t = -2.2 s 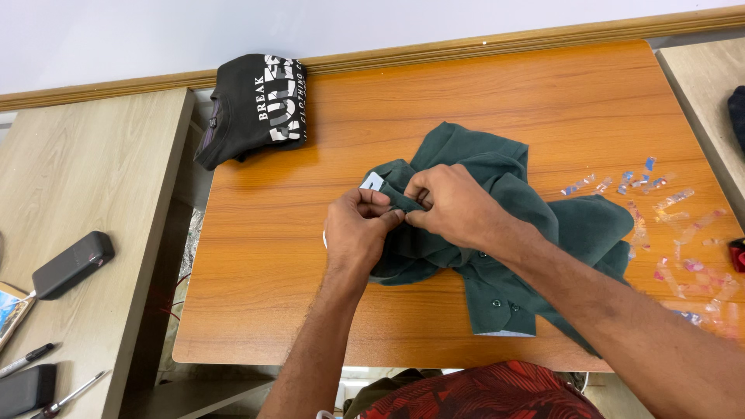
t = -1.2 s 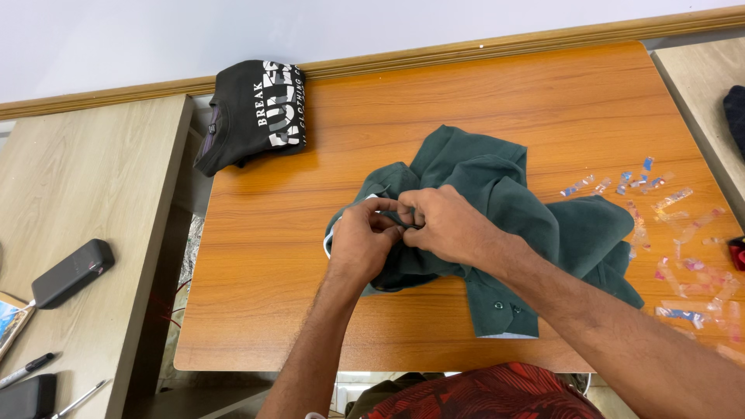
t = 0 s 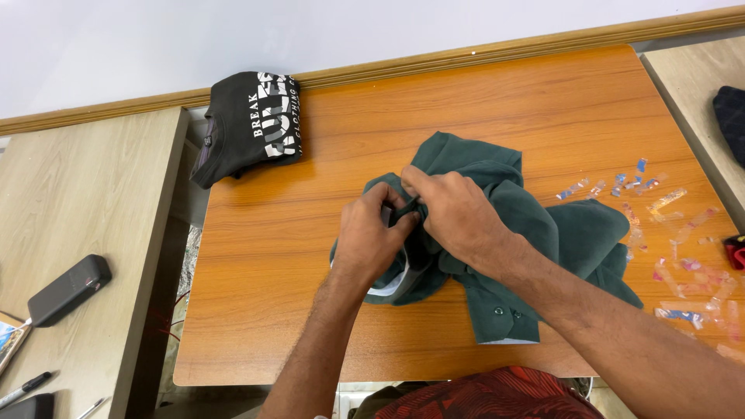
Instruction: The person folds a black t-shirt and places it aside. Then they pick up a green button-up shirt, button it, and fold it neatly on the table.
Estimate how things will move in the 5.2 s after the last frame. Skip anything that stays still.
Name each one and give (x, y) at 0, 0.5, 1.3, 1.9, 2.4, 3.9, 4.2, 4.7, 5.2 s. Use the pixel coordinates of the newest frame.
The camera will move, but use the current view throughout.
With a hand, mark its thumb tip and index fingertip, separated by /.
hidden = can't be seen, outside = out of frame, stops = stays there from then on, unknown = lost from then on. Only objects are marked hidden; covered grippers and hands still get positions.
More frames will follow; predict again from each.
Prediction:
green button-up shirt: (489, 233) (489, 234) (481, 244) (522, 241) (521, 243) (509, 188) (538, 214) (492, 203) (505, 208)
left hand: (413, 221)/(398, 215) (404, 217)/(400, 213) (397, 205)/(392, 206) (492, 180)/(452, 136) (484, 136)/(471, 141) (382, 116)/(367, 128) (506, 152)/(471, 62) (433, 84)/(419, 98) (521, 176)/(470, 98)
right hand: (424, 206)/(412, 191) (409, 210)/(412, 204) (441, 157)/(447, 151) (494, 149)/(486, 149) (495, 192)/(488, 119) (607, 82)/(611, 64) (535, 118)/(535, 80) (554, 162)/(548, 137) (573, 107)/(573, 70)

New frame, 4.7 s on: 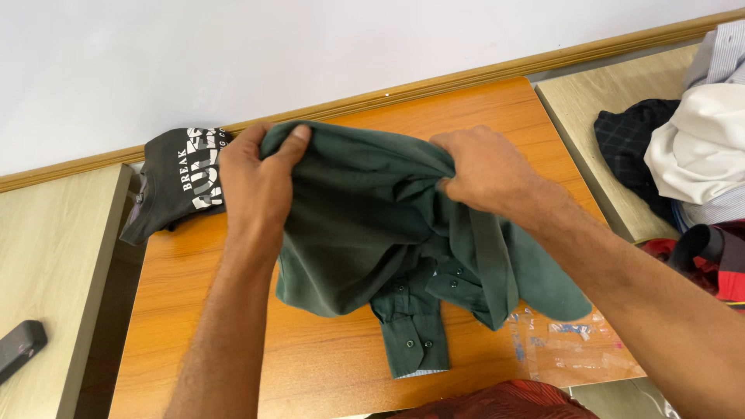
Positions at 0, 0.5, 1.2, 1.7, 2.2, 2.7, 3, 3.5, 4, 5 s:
green button-up shirt: (402, 227) (407, 232) (397, 232) (386, 220) (355, 225) (355, 225) (360, 225) (377, 222) (391, 254) (409, 316)
left hand: (304, 130)/(299, 141) (398, 204)/(350, 136) (361, 200)/(316, 167) (343, 148)/(334, 146) (239, 181)/(229, 200) (284, 235)/(287, 232) (264, 214)/(270, 218) (250, 218)/(241, 212) (329, 298)/(309, 276) (330, 396)/(339, 357)
right hand: (441, 187)/(436, 163) (433, 140)/(427, 108) (471, 155)/(475, 154) (416, 154)/(414, 125) (445, 212)/(448, 195) (432, 264)/(426, 243) (432, 236)/(444, 202) (539, 132)/(562, 110) (499, 268)/(499, 269) (521, 350)/(530, 347)

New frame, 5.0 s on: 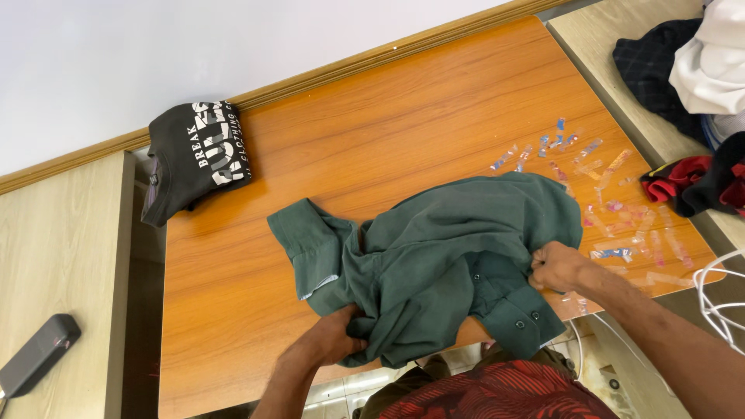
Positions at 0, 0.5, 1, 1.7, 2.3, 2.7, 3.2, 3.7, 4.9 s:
green button-up shirt: (431, 262) (447, 323) (460, 248) (473, 329) (458, 216) (469, 224) (485, 251) (444, 205) (449, 233)
left hand: (365, 346)/(366, 312) (272, 341)/(275, 313) (252, 226)/(220, 167) (381, 384)/(407, 374) (111, 226)/(84, 158) (198, 178)/(207, 161) (321, 249)/(317, 264) (208, 138)/(205, 115) (316, 184)/(302, 182)
right hand: (536, 283)/(544, 279) (618, 256)/(601, 239) (627, 85)/(596, 87) (549, 302)/(543, 294) (656, 44)/(632, 53) (629, 46)/(613, 64) (613, 65)/(599, 77) (593, 78)/(580, 92) (530, 156)/(547, 131)

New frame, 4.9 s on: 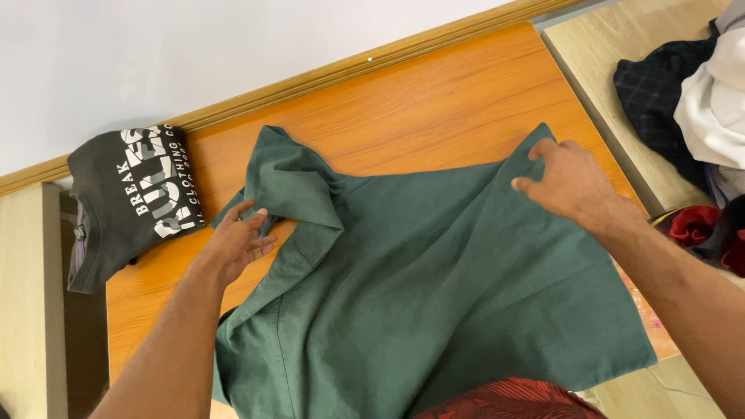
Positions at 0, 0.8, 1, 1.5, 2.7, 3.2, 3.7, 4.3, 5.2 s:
green button-up shirt: (419, 285) (413, 280) (407, 272) (405, 275) (410, 278) (398, 276) (407, 277) (409, 275) (435, 285)
left hand: (265, 212)/(251, 203) (245, 214)/(244, 217) (185, 221)/(186, 219) (222, 226)/(227, 218) (246, 232)/(244, 225) (30, 160)/(4, 160) (98, 97)/outside (331, 338)/(286, 282) (311, 307)/(291, 260)
right hand: (514, 185)/(535, 153) (517, 193)/(543, 179) (519, 206)/(543, 165) (471, 233)/(465, 185) (477, 233)/(469, 186) (477, 233)/(470, 188) (488, 234)/(499, 177) (500, 291)/(503, 212) (535, 308)/(542, 225)

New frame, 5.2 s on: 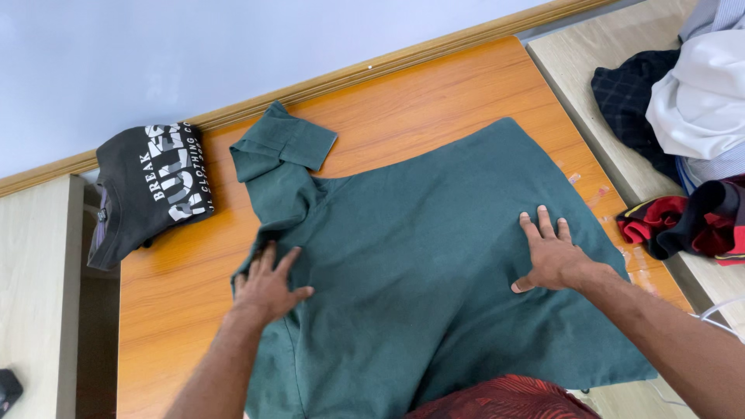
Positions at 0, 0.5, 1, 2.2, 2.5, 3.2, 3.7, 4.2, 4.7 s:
green button-up shirt: (425, 274) (418, 270) (418, 270) (418, 270) (418, 270) (419, 268) (423, 278) (427, 311) (425, 315)
left hand: (309, 289)/(292, 247) (239, 251)/(221, 239) (308, 200)/(303, 176) (247, 159)/(246, 160) (279, 171)/(272, 171) (227, 145)/(222, 147) (24, 284)/(16, 268) outside/(172, 412) (231, 320)/(203, 314)
right hand: (518, 293)/(523, 217) (495, 224)/(510, 181) (479, 217)/(476, 166) (494, 183)/(481, 139) (492, 182)/(478, 135) (504, 172)/(500, 149) (546, 199)/(543, 164) (632, 272)/(623, 255) (547, 243)/(551, 214)

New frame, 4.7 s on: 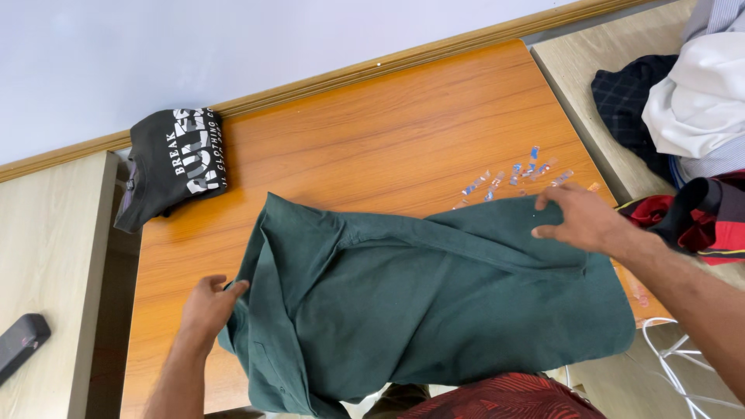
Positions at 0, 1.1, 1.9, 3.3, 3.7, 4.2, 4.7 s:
green button-up shirt: (419, 297) (418, 298) (419, 307) (391, 214) (393, 231) (393, 231) (385, 234)
left hand: (244, 285)/(219, 279) (292, 268)/(275, 263) (269, 330)/(253, 341) (217, 147)/(219, 152) (268, 223)/(240, 205) (305, 286)/(273, 256) (341, 307)/(299, 313)
right hand: (537, 234)/(543, 208) (530, 288)/(526, 274) (546, 236)/(556, 227) (527, 93)/(539, 90) (504, 197)/(512, 152) (500, 261)/(498, 214) (479, 259)/(478, 221)

